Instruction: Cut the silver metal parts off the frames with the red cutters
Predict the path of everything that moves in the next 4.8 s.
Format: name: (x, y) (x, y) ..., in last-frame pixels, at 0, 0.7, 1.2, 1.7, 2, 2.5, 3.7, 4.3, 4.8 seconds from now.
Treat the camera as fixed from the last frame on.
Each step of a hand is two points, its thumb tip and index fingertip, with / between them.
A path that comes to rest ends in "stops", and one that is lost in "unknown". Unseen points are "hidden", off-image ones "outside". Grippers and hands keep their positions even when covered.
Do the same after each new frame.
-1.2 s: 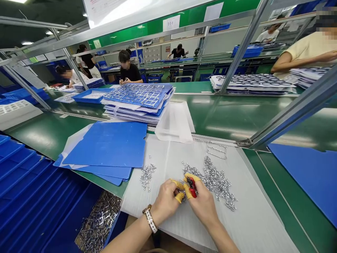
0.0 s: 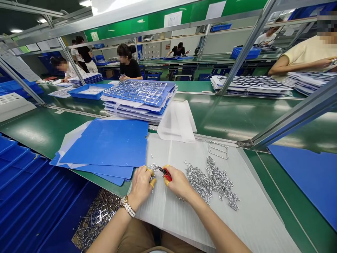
red cutters: (166, 174) (168, 174) (166, 176) (173, 174) (172, 175) (176, 186) (182, 193) stops
small silver metal part: hidden (153, 177) (162, 179) (162, 175) (163, 175) (165, 179) (169, 186) (172, 184) (173, 186)
left hand: (152, 178)/(153, 177) (155, 176)/(153, 177) (162, 180)/(162, 178) (162, 174)/(159, 172) (164, 175)/(161, 173) (164, 178)/(160, 174) (165, 185)/(165, 184) (172, 185)/(168, 182) (173, 187)/(170, 184)
right hand: (168, 178)/(162, 173) (166, 179)/(162, 172) (165, 182)/(161, 172) (167, 176)/(166, 166) (165, 176)/(165, 165) (175, 189)/(174, 185) (185, 197)/(184, 198) (188, 195)/(191, 197) (185, 196)/(185, 195)

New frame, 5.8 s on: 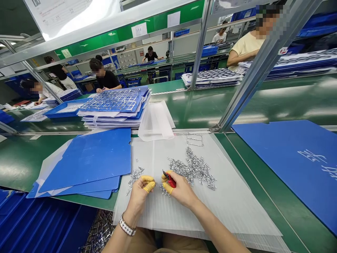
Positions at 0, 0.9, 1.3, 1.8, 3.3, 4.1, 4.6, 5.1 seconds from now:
red cutters: (170, 180) (166, 180) (164, 183) (160, 181) (166, 193) (169, 179) (168, 183) (170, 187)
small silver metal part: (156, 183) (149, 179) (150, 181) (151, 182) (153, 190) (156, 182) (157, 182) (158, 185)
left hand: (155, 182)/(153, 179) (149, 179)/(146, 177) (150, 181)/(147, 178) (151, 182)/(148, 180) (151, 190)/(152, 190) (156, 182)/(153, 180) (158, 182)/(154, 180) (158, 185)/(156, 184)
right hand: (166, 183)/(163, 180) (168, 182)/(166, 179) (166, 186)/(165, 185) (152, 181)/(154, 181) (172, 195)/(170, 197) (162, 181)/(160, 175) (168, 184)/(164, 179) (174, 189)/(171, 189)

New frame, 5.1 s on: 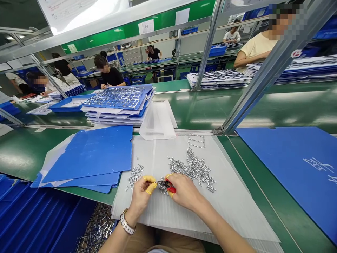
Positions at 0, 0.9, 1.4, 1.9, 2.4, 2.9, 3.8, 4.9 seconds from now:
red cutters: (169, 186) (173, 183) (171, 180) (156, 169) (145, 164) (158, 165) (158, 166) (158, 175)
small silver metal part: hidden hidden hidden hidden hidden hidden (145, 166) (150, 172)
left hand: (157, 183)/(155, 182) (158, 185)/(156, 182) (163, 182)/(162, 180) (137, 171)/(140, 169) (133, 170)/(137, 169) (139, 165)/(141, 165) (144, 166)/(145, 166) (150, 172)/(149, 171)
right hand: (173, 188)/(170, 188) (173, 186)/(172, 186) (166, 182)/(164, 178) (156, 171)/(153, 167) (148, 166)/(143, 164) (156, 169)/(153, 165) (150, 167)/(151, 161) (152, 173)/(153, 165)

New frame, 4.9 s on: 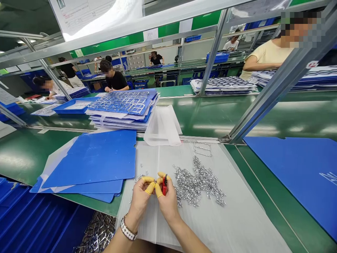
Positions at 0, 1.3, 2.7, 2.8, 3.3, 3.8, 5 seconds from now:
red cutters: (164, 186) (169, 188) (186, 202) (186, 202) (192, 192) (146, 173) (166, 172)
small silver metal part: (155, 181) (159, 186) (173, 193) (173, 193) (178, 195) hidden hidden
left hand: (155, 182)/(154, 181) (160, 188)/(158, 186) (169, 194)/(174, 191) (169, 195)/(175, 193) (176, 195)/(180, 193) (136, 181)/(139, 179) (142, 165)/(143, 167)
right hand: (157, 183)/(159, 174) (162, 188)/(163, 179) (191, 202)/(186, 199) (192, 204)/(186, 201) (190, 193)/(185, 186) (148, 174)/(142, 172) (158, 175)/(157, 171)

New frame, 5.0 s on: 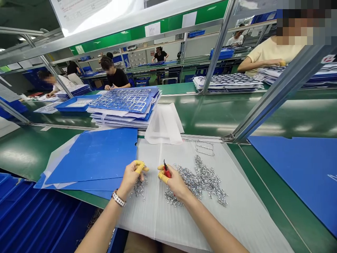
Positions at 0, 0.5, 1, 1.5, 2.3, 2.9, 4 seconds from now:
red cutters: (167, 171) (169, 171) (158, 171) (172, 168) (169, 184) (173, 192) (178, 199)
small silver metal part: hidden hidden hidden (145, 158) (157, 182) (161, 186) (165, 195)
left hand: (143, 164)/(144, 165) (141, 161)/(145, 162) (146, 156)/(146, 159) (144, 158)/(146, 159) (157, 184)/(156, 181) (157, 186)/(159, 186) (163, 194)/(165, 196)
right hand: (159, 174)/(158, 170) (165, 171)/(163, 168) (164, 173)/(159, 171) (166, 169)/(164, 163) (159, 184)/(160, 176) (175, 195)/(172, 188) (182, 202)/(180, 201)

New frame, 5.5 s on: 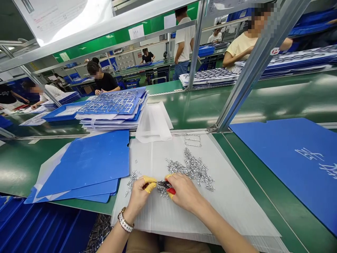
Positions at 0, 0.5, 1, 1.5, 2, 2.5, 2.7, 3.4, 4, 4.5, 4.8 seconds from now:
red cutters: (168, 188) (169, 190) (170, 191) (178, 185) (138, 170) (137, 167) (143, 162) (156, 166) (155, 178) (155, 177) (161, 184)
small silver metal part: (157, 183) (157, 186) (158, 187) (165, 187) hidden hidden hidden hidden hidden hidden hidden
small silver metal part: hidden hidden hidden hidden hidden hidden hidden (139, 172) (145, 178) (147, 178) (149, 180)
left hand: (156, 183)/(157, 183) (156, 186)/(158, 186) (157, 188)/(160, 187) (164, 189)/(168, 187) (125, 177)/(128, 176) (127, 174)/(130, 173) (135, 177)/(139, 178) (138, 171)/(140, 172) (145, 178)/(144, 177) (147, 179)/(147, 178) (147, 180)/(148, 179)
right hand: (173, 189)/(168, 185) (173, 192)/(170, 192) (174, 194)/(171, 194) (179, 186)/(174, 182) (141, 172)/(139, 170) (140, 171)/(139, 168) (145, 168)/(143, 165) (151, 171)/(149, 166) (145, 177)/(149, 170) (150, 178)/(149, 171) (165, 186)/(162, 184)

